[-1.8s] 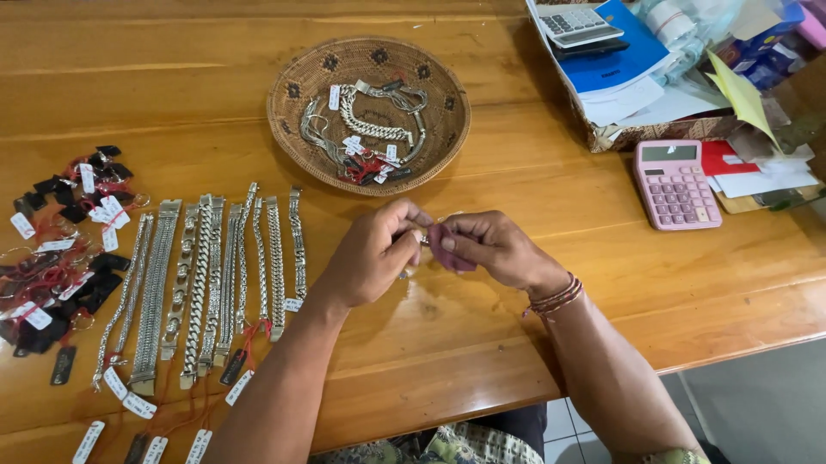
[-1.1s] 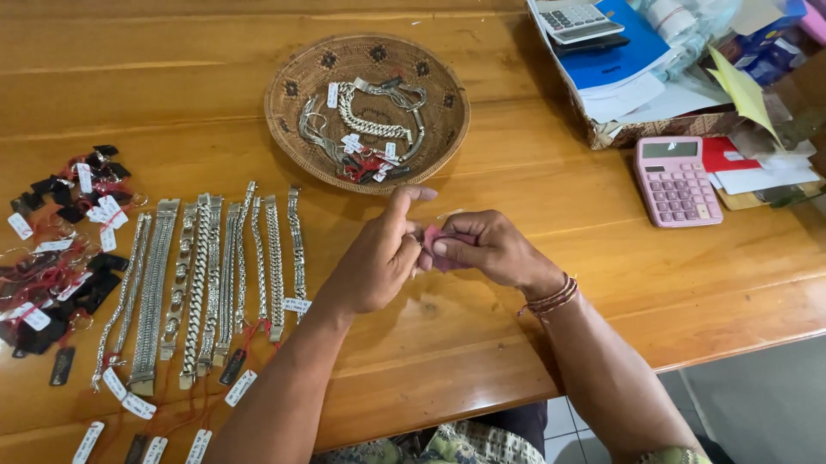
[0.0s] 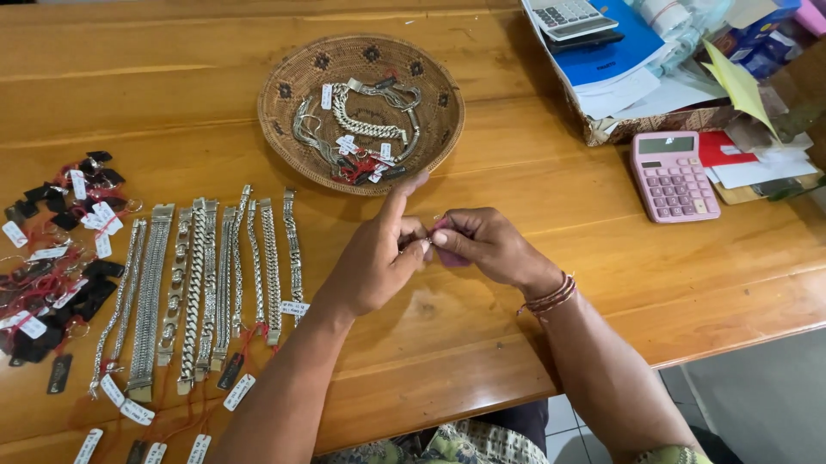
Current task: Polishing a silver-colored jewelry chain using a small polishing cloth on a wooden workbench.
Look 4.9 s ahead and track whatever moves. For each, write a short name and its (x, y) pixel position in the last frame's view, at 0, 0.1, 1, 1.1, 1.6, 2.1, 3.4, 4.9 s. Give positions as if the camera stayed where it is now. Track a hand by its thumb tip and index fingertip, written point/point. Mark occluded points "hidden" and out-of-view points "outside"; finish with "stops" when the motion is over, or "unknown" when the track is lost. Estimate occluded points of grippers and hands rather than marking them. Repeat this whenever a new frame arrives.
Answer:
thin silver chain bracelet with white tag: (430, 240) (430, 239) (428, 240) (428, 236) (451, 223) (438, 233) (429, 237) (436, 239)
small purple polishing cloth: (450, 247) (451, 254) (468, 235) (473, 233) (486, 221) (497, 211) hidden hidden
left hand: (419, 244)/(427, 172) (418, 244)/(425, 171) (420, 258)/(425, 223) (415, 249)/(422, 237) (409, 242)/(413, 244) (388, 249)/(398, 239) (417, 201)/(433, 206) (430, 209)/(435, 205)
right hand: (430, 237)/(441, 258) (431, 235)/(443, 261) (445, 231)/(469, 255) (453, 228)/(461, 246) (485, 196)/(502, 225) (480, 211)/(489, 222) (423, 213)/(417, 225) (431, 228)/(425, 241)

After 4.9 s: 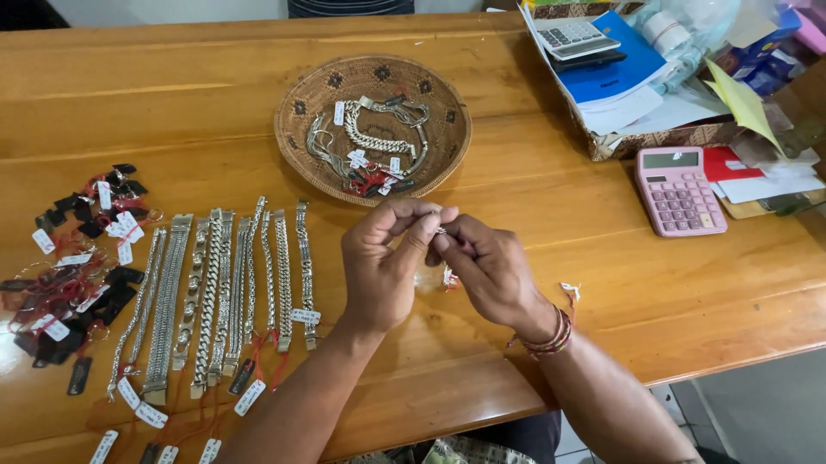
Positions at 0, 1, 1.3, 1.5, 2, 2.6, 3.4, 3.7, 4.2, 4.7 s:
thin silver chain bracelet with white tag: (443, 247) (457, 235) (463, 229) (453, 230) (440, 232) (440, 239) (440, 234) (447, 245) (422, 231) (435, 243)
small purple polishing cloth: hidden (511, 220) (499, 224) (492, 227) (478, 233) (453, 236) (489, 197) (451, 220) (457, 206) (439, 225)
left hand: (437, 218)/(441, 214) (452, 227)/(460, 233) (474, 238)/(474, 236) (456, 240)/(454, 235) (438, 233)/(454, 226) (449, 227)/(460, 250) (434, 234)/(457, 239) (449, 239)/(460, 248) (421, 233)/(441, 231) (440, 233)/(448, 252)
right hand: (438, 236)/(432, 249) (474, 206)/(461, 203) (469, 204)/(457, 211) (458, 208)/(451, 217) (472, 207)/(459, 196) (440, 230)/(429, 222) (492, 198)/(474, 197) (447, 209)/(445, 229) (464, 194)/(453, 219) (439, 214)/(432, 222)

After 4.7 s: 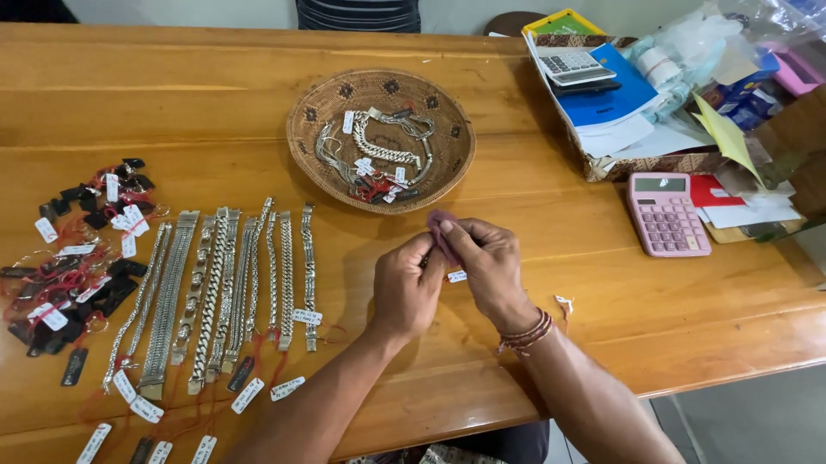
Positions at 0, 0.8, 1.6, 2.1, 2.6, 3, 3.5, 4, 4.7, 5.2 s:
thin silver chain bracelet with white tag: (440, 251) (423, 252) (431, 271) (428, 272) (432, 269) (457, 243) (432, 188) (442, 198) (435, 199) (421, 190)
small purple polishing cloth: (444, 235) (441, 233) (435, 239) (434, 248) (440, 237) (462, 207) (447, 211) (456, 216) (451, 218) (441, 228)
left hand: (446, 242)/(453, 260) (423, 227)/(438, 224) (427, 227)/(439, 234) (414, 225)/(434, 222) (424, 217)/(442, 234) (438, 167)/(461, 176) (423, 135)/(445, 139) (431, 142)/(455, 139) (422, 139)/(443, 136) (396, 128)/(423, 124)
right hand: (445, 224)/(437, 232) (439, 228)/(432, 229) (428, 230)/(419, 253) (417, 246)/(418, 257) (432, 230)/(427, 253) (454, 198)/(445, 222) (431, 210)/(432, 221) (451, 207)/(440, 228) (445, 213)/(435, 232) (430, 221)/(413, 227)

